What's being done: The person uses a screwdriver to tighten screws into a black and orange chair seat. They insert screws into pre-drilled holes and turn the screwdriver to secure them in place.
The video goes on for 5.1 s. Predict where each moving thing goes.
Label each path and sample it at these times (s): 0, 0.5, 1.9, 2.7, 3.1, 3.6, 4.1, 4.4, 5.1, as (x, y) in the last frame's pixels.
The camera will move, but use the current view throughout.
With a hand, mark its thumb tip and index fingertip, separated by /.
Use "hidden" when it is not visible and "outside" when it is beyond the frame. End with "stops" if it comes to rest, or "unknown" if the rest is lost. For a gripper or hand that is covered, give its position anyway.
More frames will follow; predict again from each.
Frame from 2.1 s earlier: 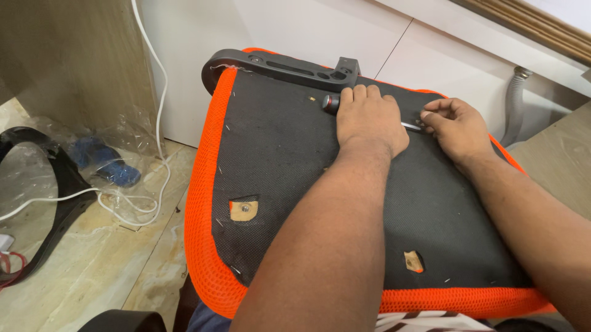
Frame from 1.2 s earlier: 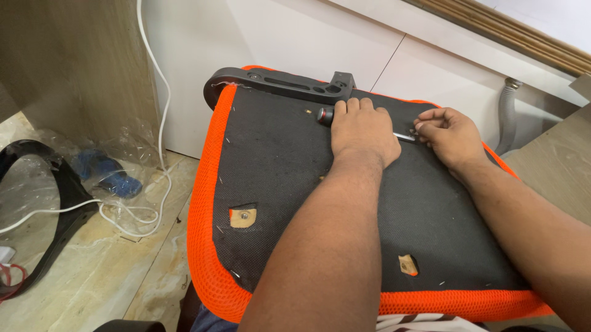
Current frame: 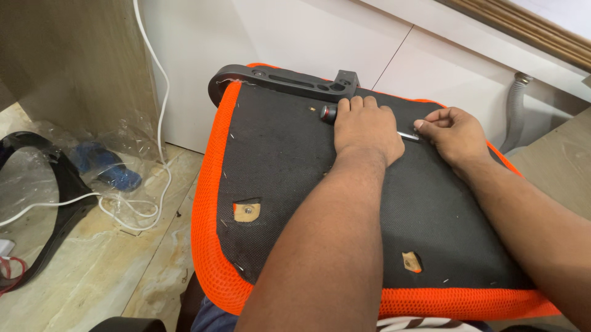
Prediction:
right hand: (421, 127)/(429, 126) (424, 120)/(432, 118) (429, 124)/(437, 117) (423, 128)/(430, 120) (424, 125)/(430, 119) (423, 124)/(424, 116) (428, 127)/(432, 121) (427, 123)/(428, 117) (423, 124)/(425, 114)

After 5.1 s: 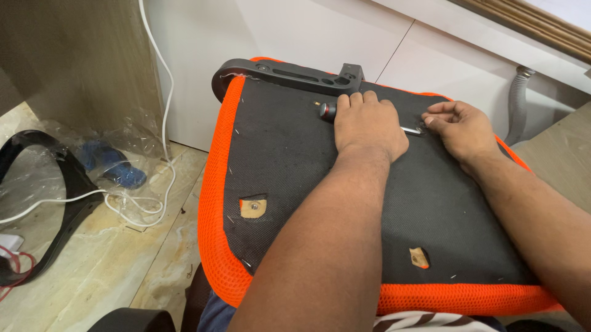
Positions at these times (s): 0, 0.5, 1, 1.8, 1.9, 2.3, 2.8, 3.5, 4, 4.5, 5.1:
right hand: (429, 121)/(430, 111) (427, 125)/(435, 120) (426, 123)/(433, 118) (430, 124)/(433, 117) (429, 121)/(428, 110) (432, 120)/(431, 112) (430, 124)/(434, 117) (433, 124)/(431, 114) (432, 125)/(435, 117) (432, 125)/(435, 119) (431, 128)/(436, 122)

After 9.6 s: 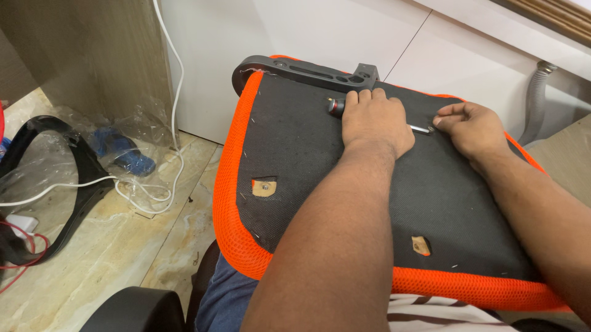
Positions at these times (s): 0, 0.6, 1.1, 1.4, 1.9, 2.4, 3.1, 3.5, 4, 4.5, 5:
red and black screwdriver: (336, 107) (337, 107) (337, 107) (337, 107) (335, 107) (339, 109) (531, 72) (523, 61) (484, 38) (474, 32) (468, 33)
small dark screw: (434, 124) (436, 124) (436, 124) (436, 125) (437, 126) (438, 124) (438, 121) (438, 121) (432, 113) (426, 106) (420, 100)
left hand: (397, 125)/(386, 120) (394, 126)/(386, 121) (397, 126)/(387, 119) (395, 125)/(386, 120) (398, 125)/(387, 118) (403, 125)/(403, 107) (400, 134)/(400, 125) (402, 132)/(398, 123) (414, 125)/(409, 117) (416, 123)/(414, 108) (416, 125)/(414, 110)
right hand: (439, 123)/(442, 118) (441, 118)/(439, 109) (441, 121)/(443, 114) (440, 123)/(441, 115) (442, 119)/(444, 109) (413, 132)/(407, 131) (472, 99)/(476, 92) (472, 95)/(476, 84) (442, 80)/(434, 77) (431, 85)/(424, 80) (423, 89)/(425, 88)

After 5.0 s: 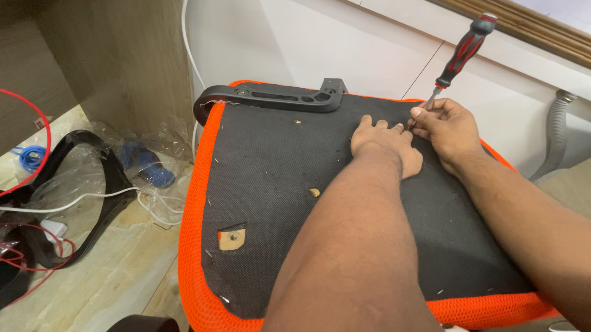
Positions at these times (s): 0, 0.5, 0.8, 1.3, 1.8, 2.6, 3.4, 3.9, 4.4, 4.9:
red and black screwdriver: (462, 55) (450, 56) (453, 57) (458, 58) (465, 59) (463, 59) (470, 62) (479, 63) (478, 62) (469, 60)
right hand: (417, 112)/(421, 110) (419, 111)/(420, 109) (423, 108)/(416, 107) (421, 108)/(421, 104) (426, 108)/(424, 105) (430, 109)/(423, 104) stops

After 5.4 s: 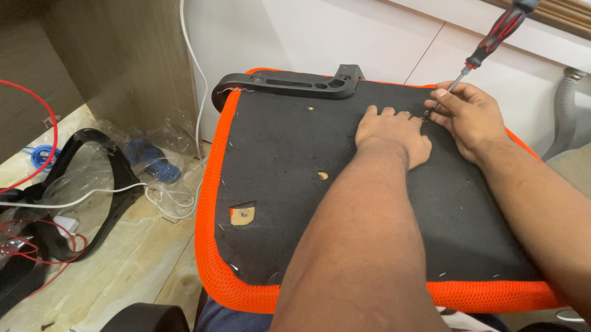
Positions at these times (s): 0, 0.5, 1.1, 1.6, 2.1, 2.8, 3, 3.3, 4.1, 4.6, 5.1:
red and black screwdriver: (491, 41) (501, 45) (516, 51) (426, 60) (366, 107) (366, 101) stops
left hand: (421, 138)/(414, 126) (423, 137)/(415, 124) (420, 139)/(414, 127) (416, 141)/(413, 124) (407, 137)/(410, 122) (405, 135)/(407, 122) (403, 135)/(405, 124) (406, 135)/(406, 124) stops
right hand: (441, 92)/(437, 89) (444, 95)/(438, 95) (447, 92)/(450, 94) (447, 105)/(433, 95) (436, 110)/(432, 104) (430, 115)/(433, 106) (431, 114)/(430, 101) (433, 114)/(431, 101) (433, 115)/(435, 101) (432, 117)/(438, 106) (434, 116)/(434, 99)

